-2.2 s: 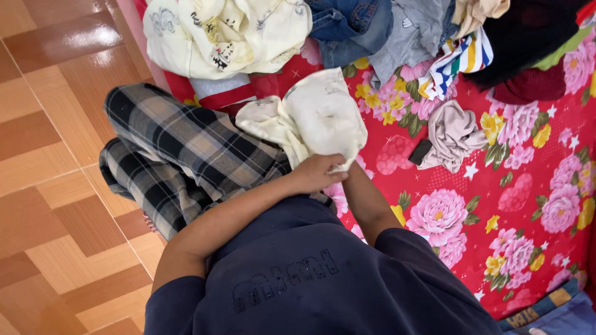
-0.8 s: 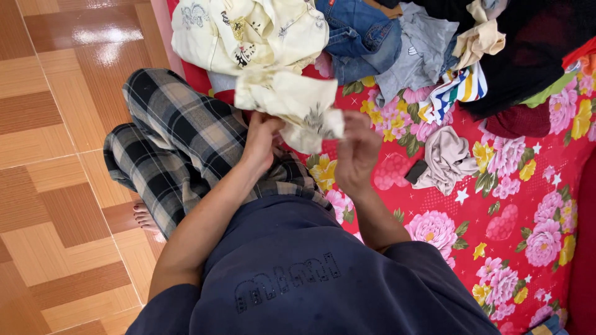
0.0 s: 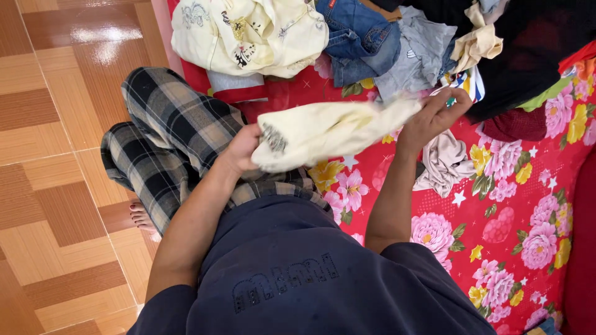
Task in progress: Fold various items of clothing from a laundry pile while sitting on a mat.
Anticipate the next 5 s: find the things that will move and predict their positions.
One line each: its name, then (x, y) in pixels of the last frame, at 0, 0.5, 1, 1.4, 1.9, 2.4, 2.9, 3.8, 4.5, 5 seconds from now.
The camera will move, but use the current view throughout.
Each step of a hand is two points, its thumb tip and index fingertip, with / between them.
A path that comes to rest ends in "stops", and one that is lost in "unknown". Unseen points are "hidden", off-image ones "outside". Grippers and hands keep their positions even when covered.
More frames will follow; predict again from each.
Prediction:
cream printed shorts: (326, 133) (298, 127) (321, 129) (327, 130) (314, 141) (321, 109) (346, 76) (402, 128) (358, 119) (332, 143)
left hand: (269, 127)/(286, 127) (280, 98)/(318, 105) (289, 109)/(312, 107) (323, 175)/(312, 177) (323, 194)/(319, 189) (321, 108)/(325, 91) (317, 79)/(307, 69) (360, 146)/(356, 135) (334, 162)/(345, 149) (289, 170)/(286, 164)
right hand: (451, 90)/(450, 90) (333, 127)/(320, 124) (360, 111)/(341, 103) (434, 87)/(442, 86) (338, 133)/(340, 123) (336, 147)/(320, 116) (408, 75)/(432, 59) (426, 58)/(431, 46) (323, 175)/(339, 158) (347, 215)/(340, 206)

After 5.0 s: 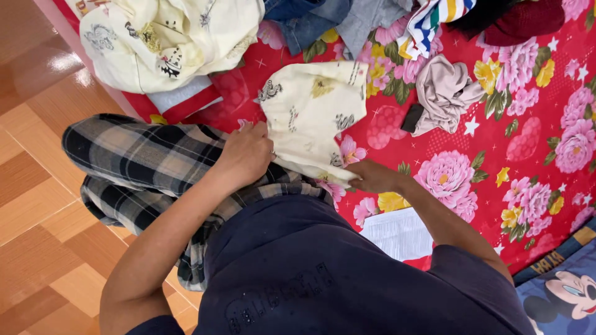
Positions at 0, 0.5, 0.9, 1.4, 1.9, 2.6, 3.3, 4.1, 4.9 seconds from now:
cream printed shorts: (312, 114) (313, 112) (306, 96) (311, 98) (281, 99) (282, 106) (288, 99) (303, 107) (302, 107)
cream printed shirt: (170, 42) (170, 42) (170, 42) (170, 42) (170, 42) (98, 39) (381, 89) (384, 83) (384, 83)
left hand: (270, 158)/(266, 153) (276, 105)/(273, 99) (254, 80)/(250, 77) (278, 110)/(269, 103) (250, 101)/(226, 93) (246, 104)/(232, 97) (253, 105)/(235, 97) (290, 115)/(274, 99) (301, 119)/(287, 106)
right hand: (352, 182)/(343, 175) (356, 110)/(352, 79) (364, 65)/(365, 42) (340, 105)/(358, 95) (307, 80)/(314, 69) outside (378, 61)/(401, 43) (322, 106)/(320, 100) (308, 111)/(309, 97)

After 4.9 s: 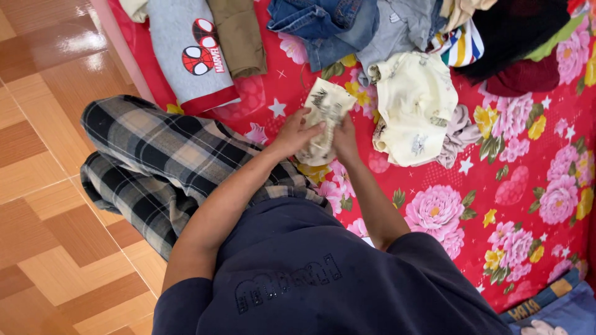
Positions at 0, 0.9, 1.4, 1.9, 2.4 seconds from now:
cream printed shorts: (324, 116) (239, 41) (213, 35) (213, 32) (206, 17)
cream printed shirt: (414, 107) (414, 107) (414, 107) (425, 106) (436, 80)
left hand: (322, 128)/(309, 113) (223, 29)/(230, 14) (183, 38)/(163, 19) (185, 40)/(159, 30) (231, 59)/(201, 40)
right hand: (328, 120)/(331, 108) (365, 248)/(274, 263) (391, 328)/outside (386, 95)/(418, 68) (488, 79)/(487, 54)

